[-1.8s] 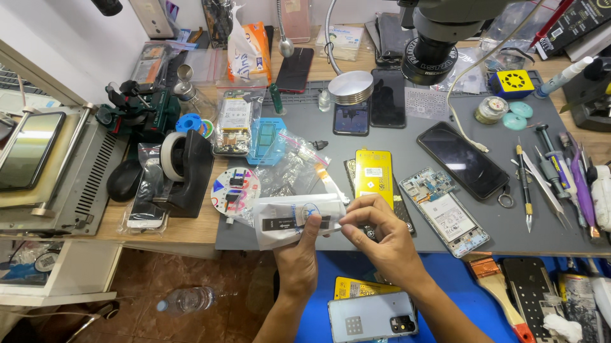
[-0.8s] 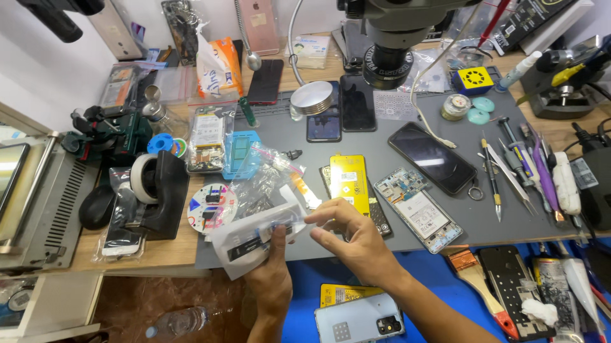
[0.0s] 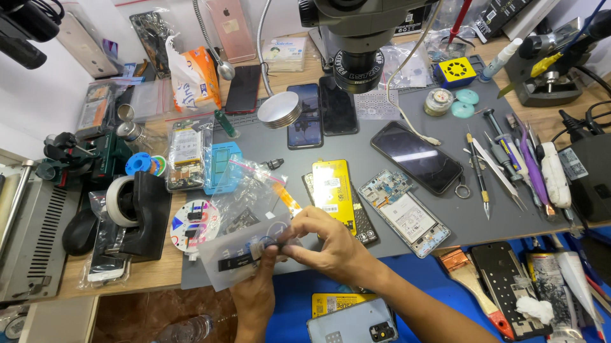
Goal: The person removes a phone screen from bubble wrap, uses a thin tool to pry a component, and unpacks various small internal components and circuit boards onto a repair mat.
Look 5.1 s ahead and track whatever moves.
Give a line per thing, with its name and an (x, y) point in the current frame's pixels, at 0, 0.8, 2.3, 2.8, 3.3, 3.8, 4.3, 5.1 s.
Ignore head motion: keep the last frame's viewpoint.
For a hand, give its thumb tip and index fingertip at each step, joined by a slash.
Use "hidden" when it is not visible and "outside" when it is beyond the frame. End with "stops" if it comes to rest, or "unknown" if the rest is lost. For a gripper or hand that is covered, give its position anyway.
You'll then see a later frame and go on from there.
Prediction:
white spare-part pouch with blue logo: (246, 252) (251, 250) (188, 240) (269, 238) (288, 245) (320, 232) (350, 322) (350, 322)
black flex cable: (246, 258) (257, 247) (286, 221) (287, 225) (287, 230) stops
clear zip bag with red seal: (250, 193) (250, 193) (250, 193) (250, 193) (250, 193) (250, 193) (243, 204) (253, 177)
bunch of small phone components: (243, 219) (243, 219) (243, 219) (243, 219) (243, 219) (243, 226) (242, 233) (256, 217)
left hand: (272, 246)/(262, 233) (277, 256)/(271, 248) (189, 247)/(161, 231) (271, 244)/(262, 216) (289, 247)/(281, 219) (252, 240)/(251, 219) (220, 208)/(221, 202) (247, 228)/(244, 209)
right hand: (284, 251)/(281, 242) (291, 269)/(296, 267) (312, 214)/(311, 214) (321, 220)/(314, 215) (321, 231)/(313, 218) (338, 222)/(330, 208) (344, 295)/(335, 283) (275, 203)/(269, 199)

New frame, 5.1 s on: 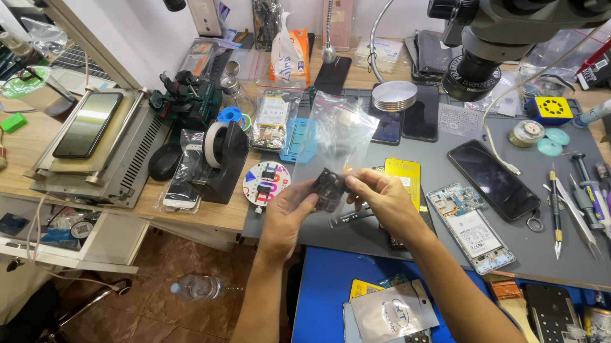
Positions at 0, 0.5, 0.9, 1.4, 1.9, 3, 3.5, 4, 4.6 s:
clear zip bag with red seal: (334, 152) (308, 154) (297, 165) stops
bunch of small phone components: (327, 190) (309, 184) (303, 189) stops
blue-green phone circuit board: (454, 199) (454, 199) (454, 199) (454, 199) (454, 199) (508, 190) (528, 199) (503, 196) (434, 190)
opened phone chassis with battery: (469, 229) (469, 229) (469, 229) (469, 229) (469, 229) (469, 229) (496, 220) (510, 241) (496, 233)
left hand: (320, 196)/(319, 179) (296, 187)/(287, 168) (295, 186)/(258, 164) (332, 204)/(331, 189) (400, 228)/(404, 209) (468, 285)/(458, 258) (470, 242)/(456, 228) (452, 266)/(450, 251) (461, 287)/(435, 246)
right hand: (351, 181)/(343, 177) (388, 168)/(386, 154) (432, 186)/(429, 186) (488, 225)/(494, 212) (463, 207)/(486, 193) (503, 193)/(508, 167) (543, 199)/(538, 188) (521, 195)/(519, 184) (448, 188)/(442, 181)

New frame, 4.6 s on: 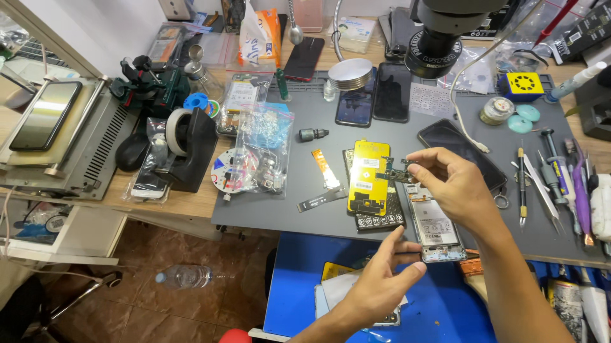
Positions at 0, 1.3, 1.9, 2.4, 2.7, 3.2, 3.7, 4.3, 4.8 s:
clear zip bag with red seal: (262, 152) (329, 169) (287, 161) (271, 160) (278, 159) (288, 161) (282, 150) (278, 147) (271, 137)
bunch of small phone components: (269, 175) (312, 206) (268, 189) (251, 183) (256, 177) (269, 171) (276, 166) (299, 165) (307, 162)
blue-green phone circuit board: (397, 171) (371, 184) stops
left hand: (422, 265)/(402, 227) (304, 197)/(302, 189) (248, 179)/(250, 176) (233, 150)/(234, 151) (246, 145)/(238, 146) (256, 181)/(250, 179) (250, 151)/(242, 148) (271, 165)/(274, 161) (262, 160)/(263, 154)
right hand: (412, 168)/(407, 161) (380, 162)/(387, 142) (316, 141)/(322, 143) (312, 159)/(317, 158) (316, 163)/(321, 161) (322, 160)/(321, 160) (319, 162)/(318, 163) (328, 167)/(317, 160) (329, 159)/(327, 155)

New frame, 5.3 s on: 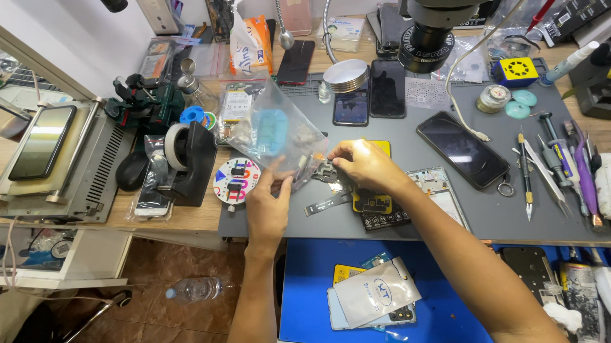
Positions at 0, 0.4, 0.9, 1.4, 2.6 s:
clear zip bag with red seal: (277, 133) (300, 137) (277, 133) (263, 121) (296, 119)
left hand: (290, 179)/(284, 156) (301, 178)/(292, 172) (284, 175)/(282, 166) (266, 159)/(259, 144) (269, 165)/(277, 156)
right hand: (334, 162)/(330, 161) (336, 161)/(331, 159) (338, 160)/(334, 158) (328, 146)/(324, 136) (497, 167)/(488, 163)

